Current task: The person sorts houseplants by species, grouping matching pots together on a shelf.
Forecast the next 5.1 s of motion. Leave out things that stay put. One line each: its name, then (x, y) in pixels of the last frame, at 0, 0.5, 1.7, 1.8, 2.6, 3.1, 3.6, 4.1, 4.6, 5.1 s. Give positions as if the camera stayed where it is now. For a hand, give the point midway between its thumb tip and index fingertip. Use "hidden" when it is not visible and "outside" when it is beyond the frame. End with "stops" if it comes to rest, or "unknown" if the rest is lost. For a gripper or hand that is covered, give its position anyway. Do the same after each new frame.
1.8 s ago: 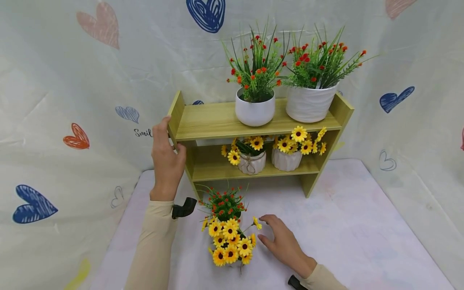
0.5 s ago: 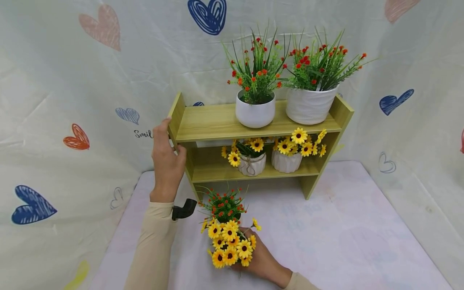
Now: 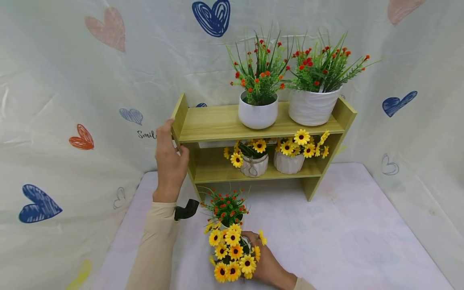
yellow daisies in white pot with twine bow: (233, 255) (246, 255) (216, 176) (213, 170) (212, 161) stops
right hand: (232, 252) (243, 250) unknown

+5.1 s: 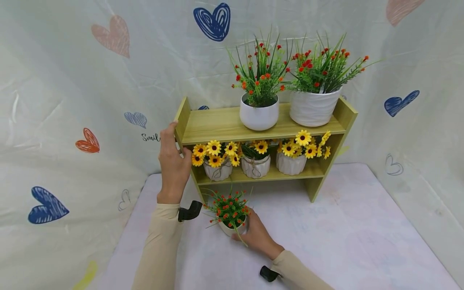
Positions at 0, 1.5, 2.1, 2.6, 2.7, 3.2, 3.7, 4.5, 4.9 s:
red-flowered grass plant in cream pot: (232, 217) (257, 237) (265, 235) (256, 185) (253, 172) (222, 120) (205, 105) (202, 100) (206, 100)
right hand: (232, 222) (256, 243) (268, 240) unknown

